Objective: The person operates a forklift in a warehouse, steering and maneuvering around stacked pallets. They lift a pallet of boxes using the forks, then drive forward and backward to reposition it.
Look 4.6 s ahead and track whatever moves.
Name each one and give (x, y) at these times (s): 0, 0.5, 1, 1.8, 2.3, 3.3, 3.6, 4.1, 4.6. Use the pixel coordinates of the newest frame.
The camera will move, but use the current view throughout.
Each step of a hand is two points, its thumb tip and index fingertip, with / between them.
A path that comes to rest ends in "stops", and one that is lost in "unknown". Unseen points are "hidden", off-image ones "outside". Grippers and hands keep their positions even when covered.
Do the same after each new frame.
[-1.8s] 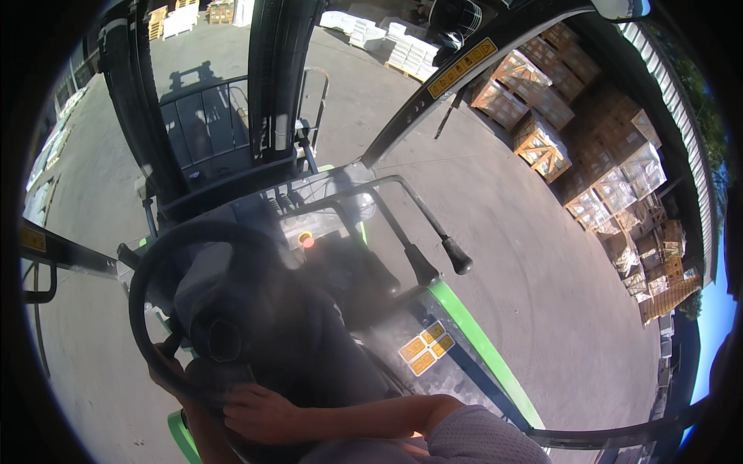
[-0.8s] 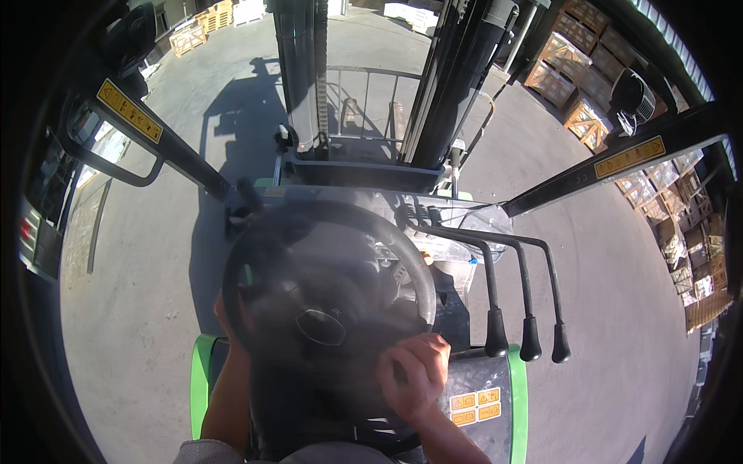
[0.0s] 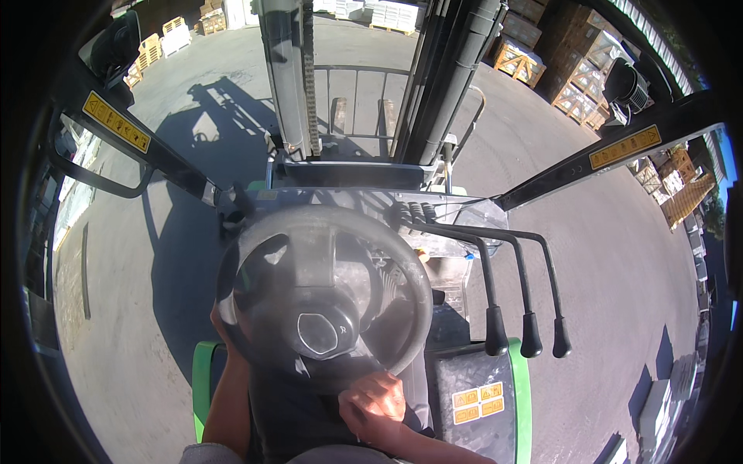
black steering wheel: (324, 302) (322, 300) (309, 299) (294, 375) (279, 345) (309, 337) (304, 350) (297, 337) (287, 343)
left hand: (229, 292)/(239, 299) (235, 265)/(224, 268) (221, 253)/(230, 267) (217, 286)/(230, 298) (211, 266)/(220, 285) (213, 260)/(230, 267) (216, 259)/(229, 266) (209, 266)/(220, 275) (213, 266)/(223, 272)
right hand: (342, 396)/(342, 395) (211, 337)/(203, 324) (339, 380)/(338, 374) (256, 420)/(248, 420) (343, 388)/(348, 380) (388, 367)/(392, 364) (299, 237)/(300, 233) (325, 408)/(321, 410) (223, 386)/(213, 384)

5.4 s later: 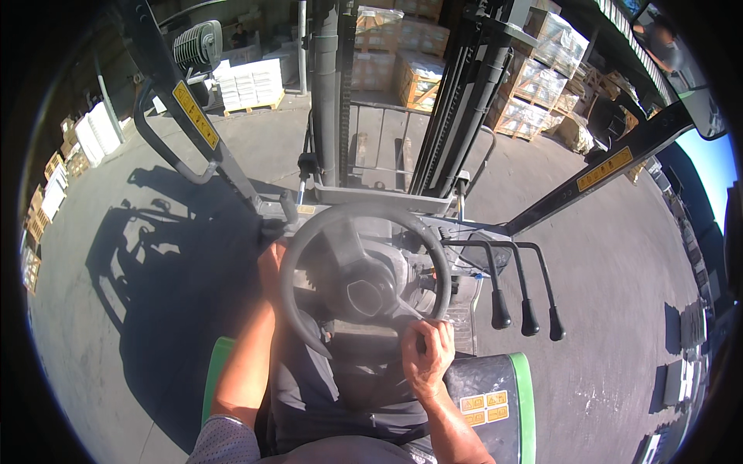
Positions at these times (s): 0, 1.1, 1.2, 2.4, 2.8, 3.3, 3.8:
left hand: (282, 240)/(287, 250) (298, 238)/(299, 245) (300, 239)/(300, 244) (288, 240)/(292, 253) stops
right hand: (411, 331)/(415, 324) (280, 272)/(283, 261) (281, 254)/(285, 245) (272, 262)/(274, 246) (286, 337)/(283, 319) stops

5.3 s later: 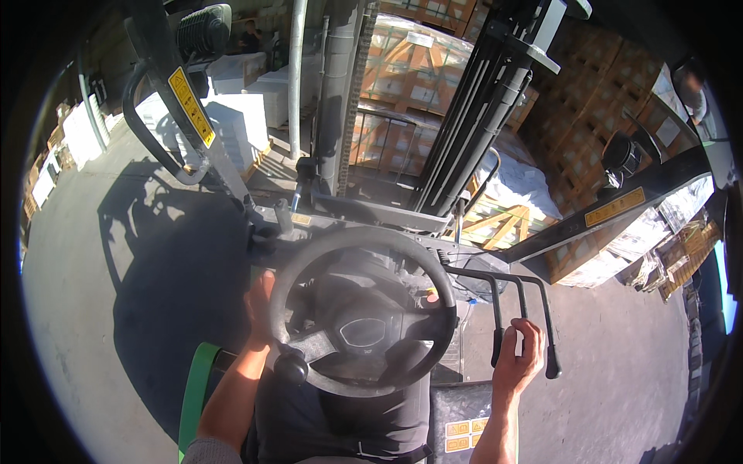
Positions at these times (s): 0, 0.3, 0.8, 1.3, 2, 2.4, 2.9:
black hydraulic control lever: (525, 325) (528, 326) (516, 343) stops
right hand: (508, 332)/(517, 323) (521, 329)/(533, 319) (507, 355)/(513, 351) (507, 367)/(513, 352) stops

